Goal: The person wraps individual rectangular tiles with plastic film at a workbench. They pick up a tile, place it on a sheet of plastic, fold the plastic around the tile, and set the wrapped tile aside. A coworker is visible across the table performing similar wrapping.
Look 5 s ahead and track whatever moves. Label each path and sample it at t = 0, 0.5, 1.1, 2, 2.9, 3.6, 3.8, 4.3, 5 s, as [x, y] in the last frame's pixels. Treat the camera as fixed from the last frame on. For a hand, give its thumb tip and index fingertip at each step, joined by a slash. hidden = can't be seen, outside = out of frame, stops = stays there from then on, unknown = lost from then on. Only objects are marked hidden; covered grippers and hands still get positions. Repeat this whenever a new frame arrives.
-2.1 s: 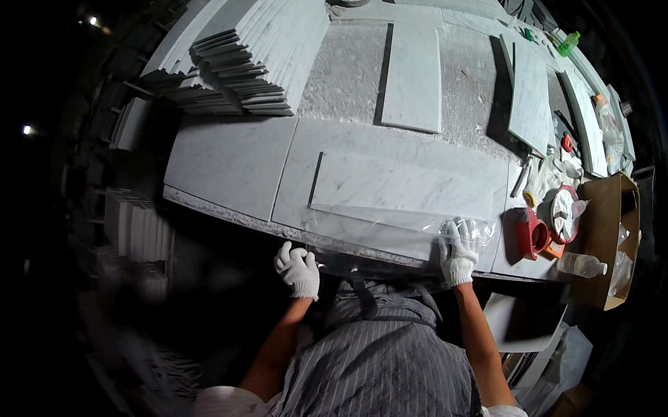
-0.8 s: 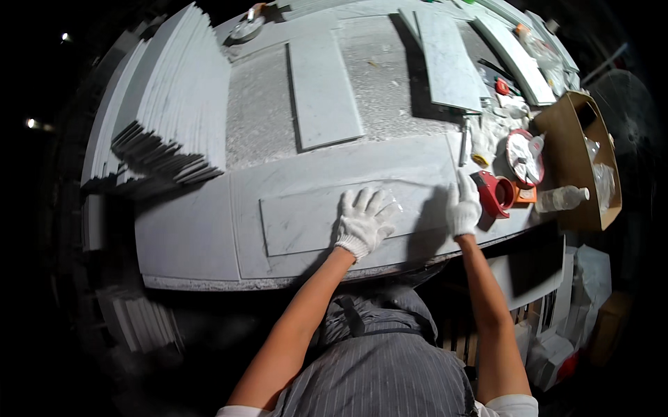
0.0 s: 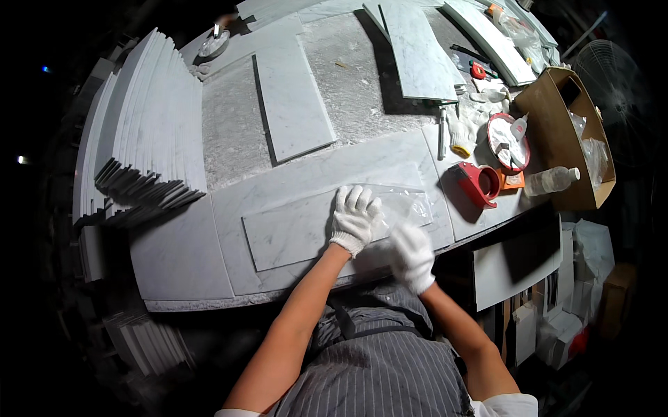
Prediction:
clear plastic film: [390, 217] [390, 227] [383, 222] [343, 226] [341, 232] [341, 233] [345, 234] [349, 232] [347, 228]
left hand: [378, 216]/[377, 203] [383, 215]/[384, 195] [388, 220]/[384, 198] [281, 223]/[264, 216] [253, 242]/[250, 248] [253, 233]/[244, 236] [316, 245]/[312, 235] [388, 222]/[391, 199] [356, 214]/[351, 192]
right hand: [396, 246]/[395, 231] [420, 270]/[425, 267] [396, 253]/[395, 244] [406, 194]/[414, 172] [419, 196]/[433, 192] [430, 198]/[440, 206] [427, 196]/[438, 205] [436, 197]/[441, 199] [405, 197]/[409, 175]

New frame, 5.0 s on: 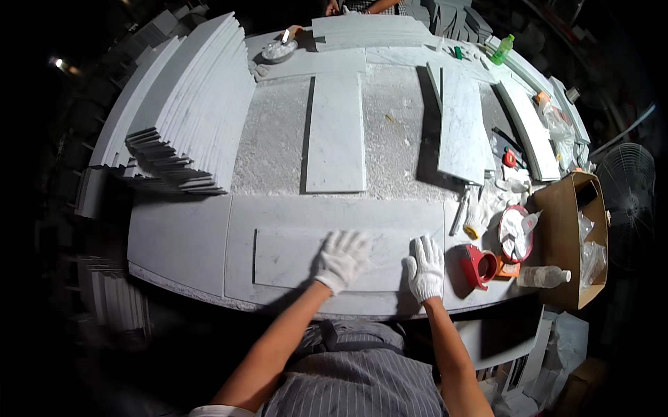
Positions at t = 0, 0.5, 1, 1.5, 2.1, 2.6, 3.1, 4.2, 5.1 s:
clear plastic film: [350, 271] [338, 276] [336, 277] [336, 276] [341, 273] [340, 274] [337, 271] [342, 290] [342, 290]
left hand: [362, 261]/[363, 240] [265, 258]/[250, 259] [259, 252]/[253, 255] [254, 250]/[249, 254] [389, 266]/[398, 253] [397, 273]/[407, 257] [396, 272]/[404, 253] [358, 187]/[352, 173] [325, 135]/[302, 126]
right hand: [410, 259]/[420, 241] [413, 258]/[422, 240] [413, 257]/[421, 239] [410, 254]/[417, 237] [411, 255]/[417, 238] [421, 285]/[424, 269] [406, 261]/[417, 242] [405, 264]/[419, 245] [403, 267]/[419, 249]

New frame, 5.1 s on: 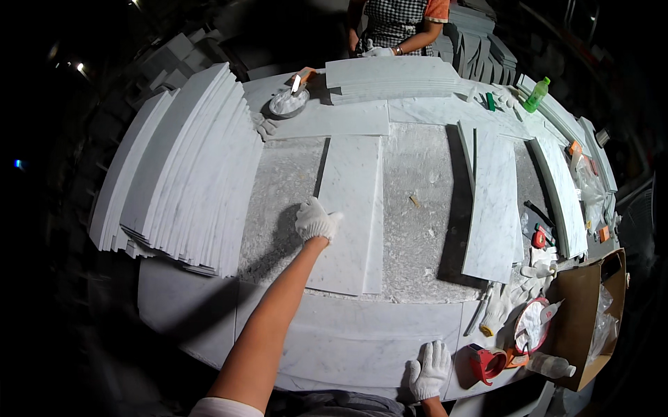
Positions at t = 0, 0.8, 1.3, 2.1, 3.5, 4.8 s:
white marble tile: [348, 212] [347, 208] [359, 299] [352, 360] [350, 352] [344, 345]
left hand: [339, 216]/[313, 204] [348, 200]/[343, 197] [316, 331]/[313, 314] [337, 375]/[352, 374] [381, 355]/[382, 326] [278, 325]/[260, 318]
right hand: [411, 363]/[431, 344] [417, 361]/[433, 345] [421, 358]/[433, 341] [444, 348]/[444, 330] [421, 362]/[449, 336] [417, 355]/[442, 341]

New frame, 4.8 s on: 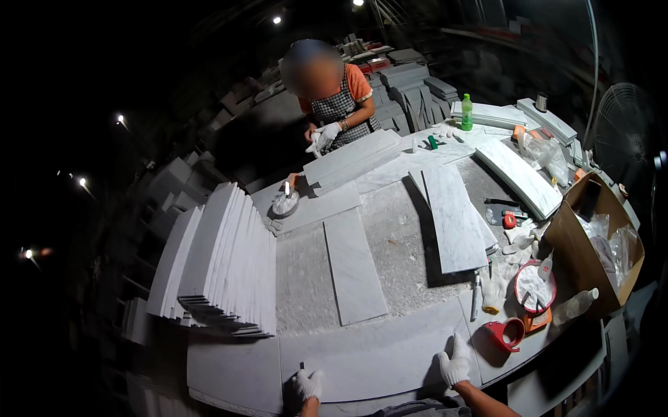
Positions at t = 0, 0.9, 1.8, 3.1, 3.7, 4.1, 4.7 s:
white marble tile: [454, 217] [452, 217] [437, 222] [392, 392] [379, 371] stops
left hand: [319, 373]/[302, 373] [439, 303]/[426, 290] [431, 267]/[433, 263] [318, 388]/[320, 389] [310, 362]/[302, 367] [318, 372]/[299, 365] [321, 375]/[309, 376]
right hand: [441, 356]/[457, 336] [468, 259]/[480, 242] [451, 244]/[452, 245] [445, 397]/[441, 399] [424, 381]/[424, 384] [424, 385]/[421, 396] [459, 359]/[469, 350]

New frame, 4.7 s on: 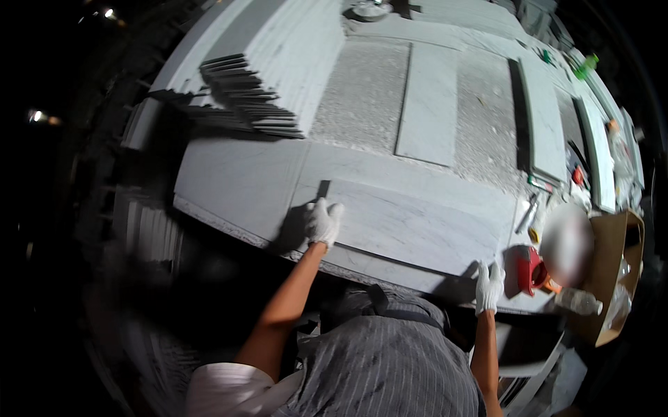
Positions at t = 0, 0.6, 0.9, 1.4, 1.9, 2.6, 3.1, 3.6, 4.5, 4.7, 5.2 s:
clear plastic film: [391, 273] [391, 273] [391, 282] [402, 284] [399, 281] [396, 276] [401, 276] [411, 223] [418, 206] [418, 201] [422, 205]
left hand: [339, 207]/[323, 203] [300, 252]/[271, 256] [338, 268]/[338, 275] [324, 272]/[325, 270] [331, 271]/[334, 264] [329, 270]/[337, 266] [328, 265]/[332, 268] [325, 168]/[337, 159] [400, 242]/[410, 221] [355, 202]/[356, 181] [384, 235]/[388, 213]
right hand: [482, 264]/[491, 262] [467, 298]/[492, 286] [470, 292]/[476, 294] [481, 303]/[498, 307] [462, 296]/[483, 307] [458, 298]/[454, 306] [485, 293]/[475, 292] [496, 234]/[487, 231] [444, 262]/[449, 239] [480, 232]/[509, 220] [488, 217]/[490, 220]

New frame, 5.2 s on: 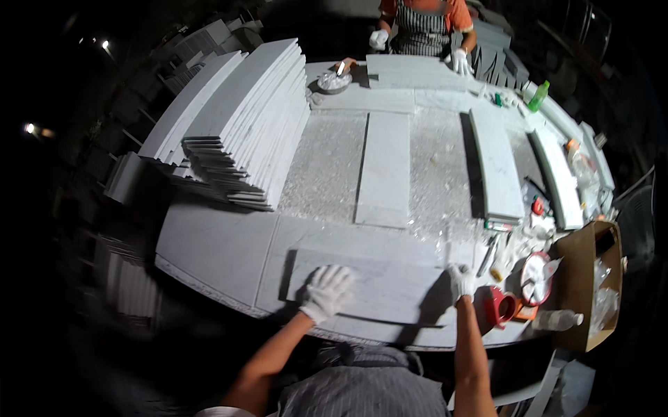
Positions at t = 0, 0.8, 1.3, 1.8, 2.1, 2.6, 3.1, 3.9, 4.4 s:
white marble tile: [238, 87] [238, 87] [246, 86] [254, 86] [251, 87] [254, 69] [325, 112] [390, 292] [371, 289]
left hand: [349, 295]/[351, 276] [286, 167]/[281, 143] [223, 107]/[213, 109] [240, 98]/[224, 103] [280, 88]/[257, 76] [260, 68]/[258, 69] [272, 105]/[265, 98] [369, 280]/[363, 280] [375, 265]/[369, 260]
right hand: [450, 266]/[452, 269] [461, 259]/[462, 265] [462, 262]/[464, 269] [462, 264]/[463, 273] [462, 264]/[463, 272] [463, 267]/[463, 275] [459, 261]/[460, 268] [454, 260]/[454, 269] [459, 263]/[459, 271]

